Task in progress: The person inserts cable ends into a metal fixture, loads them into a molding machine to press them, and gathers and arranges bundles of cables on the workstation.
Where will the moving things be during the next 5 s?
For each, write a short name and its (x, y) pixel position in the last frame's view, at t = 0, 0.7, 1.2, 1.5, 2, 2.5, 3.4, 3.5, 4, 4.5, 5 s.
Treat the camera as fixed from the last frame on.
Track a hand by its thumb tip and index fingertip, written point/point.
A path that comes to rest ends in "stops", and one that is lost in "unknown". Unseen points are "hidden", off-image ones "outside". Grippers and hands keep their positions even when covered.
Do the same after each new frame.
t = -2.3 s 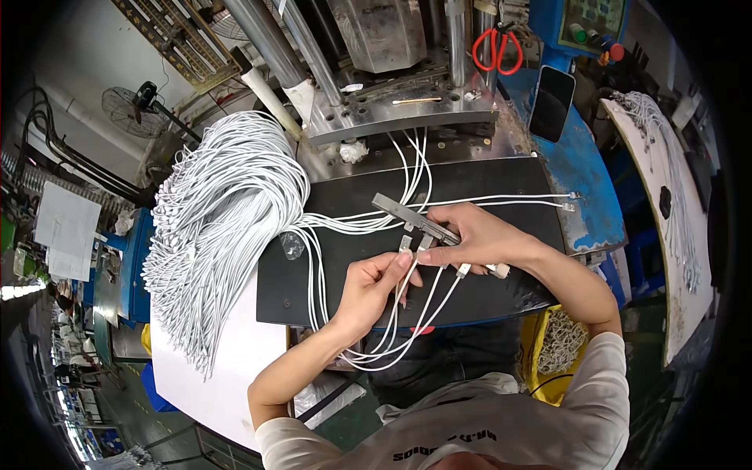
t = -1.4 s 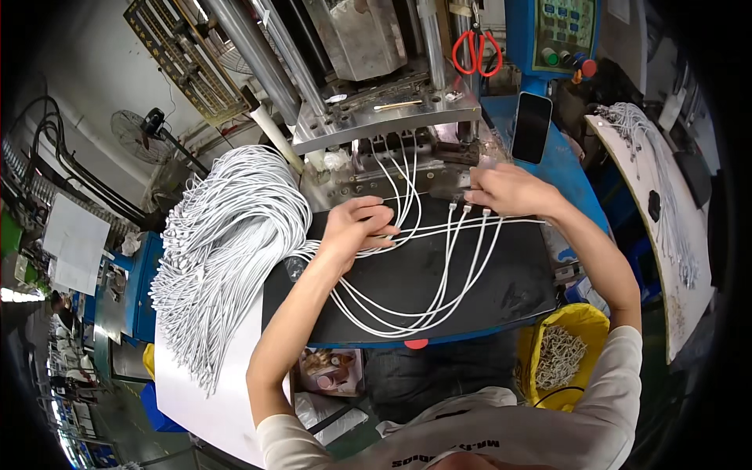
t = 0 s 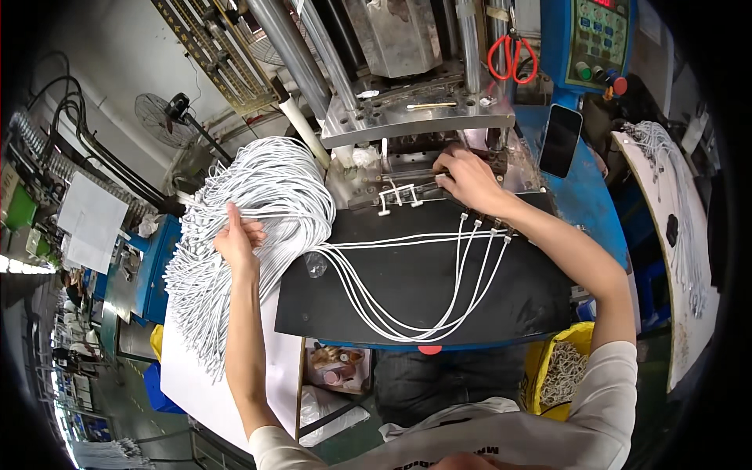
metal fixture bar: (489, 220) (489, 220) (485, 214) (438, 142) hidden hidden hidden hidden hidden hidden hidden
set of four white cables: (417, 333) (429, 348) (424, 319) (420, 288) (420, 267) stops
white plastic sprue: (399, 195) (396, 200) (396, 200) (396, 200) (396, 200) (396, 200) (396, 200) (396, 200) (396, 200) (396, 200) (390, 207)
left hand: (233, 199)/(252, 216) (497, 308)/(489, 271) (493, 308)/(483, 285) (458, 215)/(442, 217) (440, 168)/(418, 160) (461, 200)/(432, 147) (353, 346)/(378, 372) (352, 346)/(379, 372) (332, 326)/(504, 356) (247, 411)/(512, 385) (329, 306)/(426, 339)
right hand: (439, 179)/(443, 164) (518, 194)/(527, 194) (506, 217)/(516, 217) (457, 128)/(461, 124) (463, 159)/(453, 137) (462, 168)/(444, 134) (516, 343)/(494, 298) (517, 345)/(495, 299) (518, 339)/(496, 294) (494, 330)/(476, 273) (402, 203)/(413, 202)

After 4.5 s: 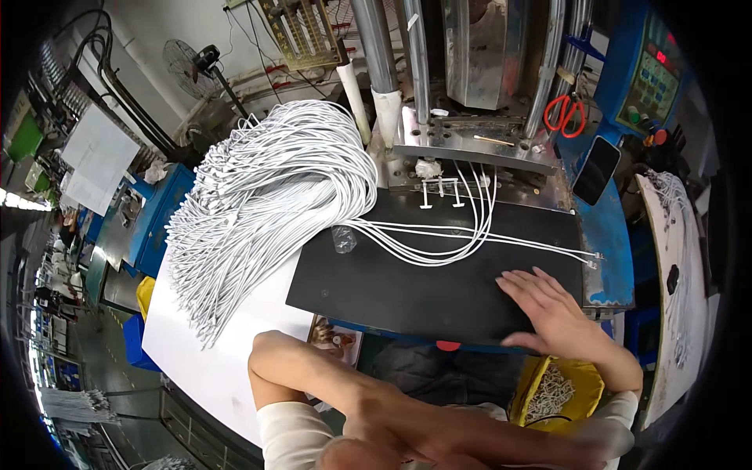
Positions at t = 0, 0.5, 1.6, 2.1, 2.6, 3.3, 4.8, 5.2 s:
long tied bundle of white cables: (681, 253) (681, 253) hidden hidden hidden (691, 280) (672, 288) (671, 289)
left hand: (310, 413)/(579, 376) (368, 289)/(452, 335) (219, 375)/(223, 373) outside (300, 375)/(302, 370) (279, 269)/(262, 266) (293, 270)/(272, 277) (306, 270)/(286, 283)
right hand: (510, 336)/(507, 278) (445, 196)/(454, 197) (557, 87)/(556, 60) unknown

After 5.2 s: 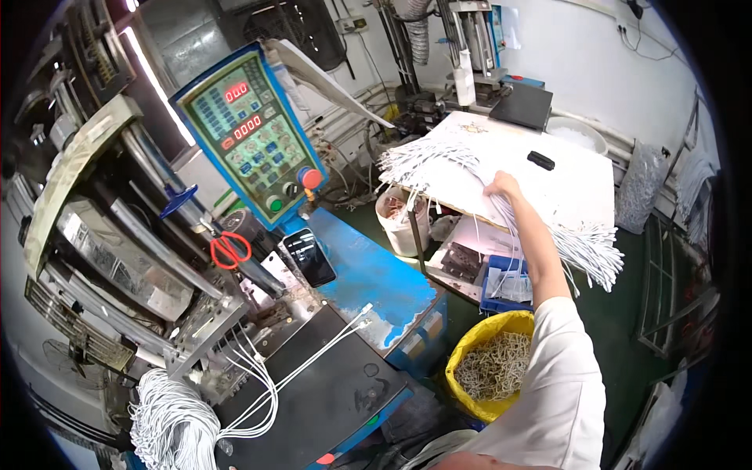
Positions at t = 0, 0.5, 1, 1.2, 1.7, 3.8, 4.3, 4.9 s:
long tied bundle of white cables: (493, 188) (487, 105) (211, 180) (94, 281) (36, 359) hidden (140, 469) (258, 446)
left hand: outside (228, 469)/(204, 452) (232, 211)/(124, 129) unknown
right hand: (483, 192)/(495, 183) (478, 95)/(471, 76) (439, 41)/(248, 44) unknown

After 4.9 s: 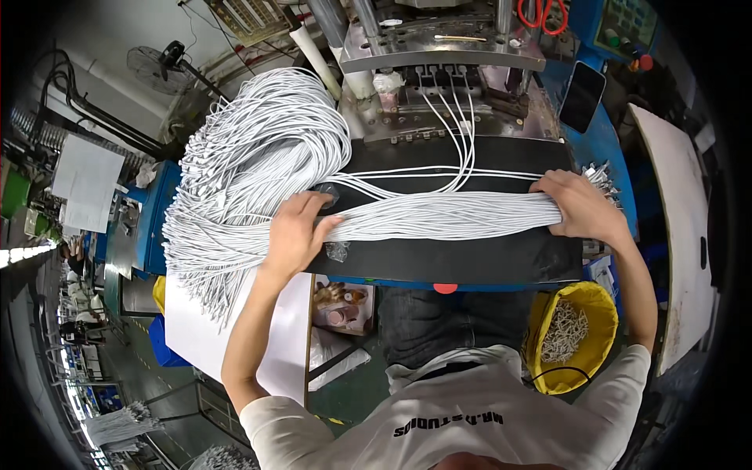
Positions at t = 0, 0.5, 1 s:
left hand: (329, 220)/(326, 198) (411, 245)/(404, 196) (406, 251)/(382, 199)
right hand: (554, 231)/(540, 187) (522, 243)/(531, 188) (524, 244)/(532, 192)

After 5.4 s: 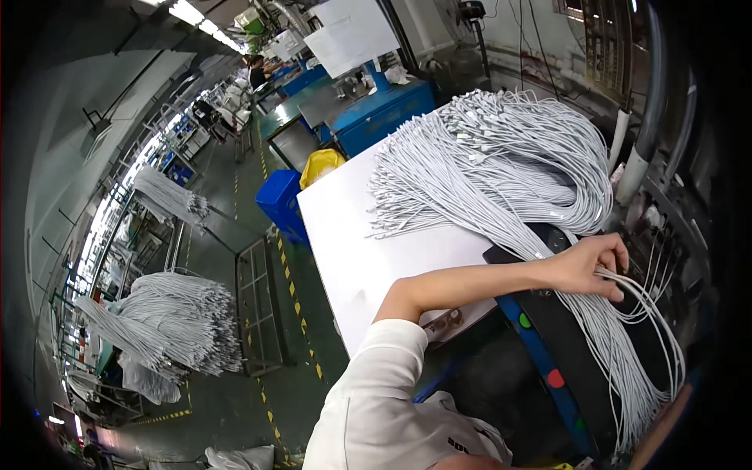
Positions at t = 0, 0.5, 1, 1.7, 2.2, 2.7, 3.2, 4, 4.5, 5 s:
metal fixture bar: hidden hidden (656, 270) (657, 334) (634, 304) (621, 311) (612, 318) (652, 343) (648, 355) (648, 355)
set of four white cables: (629, 309) (629, 309) (629, 309) (629, 309) (629, 309) (629, 309) (629, 309) (629, 309) (616, 300) (618, 235)
set of four white cables: (646, 303) (550, 387) (537, 358) (521, 357) (521, 357) (525, 359) (520, 360) (539, 376) (552, 367) (552, 367)
left hand: (618, 302)/(620, 273) (618, 391)/(609, 402) (613, 315)/(616, 312) (606, 326)/(608, 323) (608, 330)/(605, 333) (599, 340)/(597, 341) (607, 317)/(600, 333) (613, 299)/(609, 306) (650, 282)/(646, 293) (621, 228)/(616, 238)

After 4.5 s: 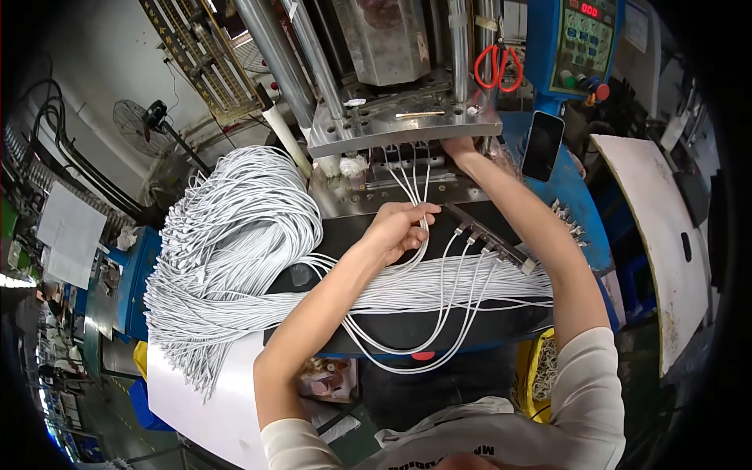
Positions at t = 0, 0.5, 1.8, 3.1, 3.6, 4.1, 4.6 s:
metal fixture bar: hidden (430, 175) hidden (397, 200) stops
set of four white cables: (411, 249) (343, 229) hidden hidden hidden hidden hidden
set of four white cables: (411, 357) (411, 357) (417, 269) (406, 262) stops
white plastic sprue: hidden (421, 179) (403, 210) stops
left hand: (426, 206)/(432, 214) (340, 222)/(347, 229) (438, 188)/(427, 190) (360, 366)/(371, 377) (351, 353)/(370, 374) (353, 326)/(343, 308) (305, 240)/(274, 205)
right hand: (437, 130)/(442, 121) (444, 158)/(454, 156) (434, 132)/(431, 125) (508, 341)/(492, 304) (516, 342)/(495, 295) (465, 356)/(445, 276) (280, 197)/(285, 150)

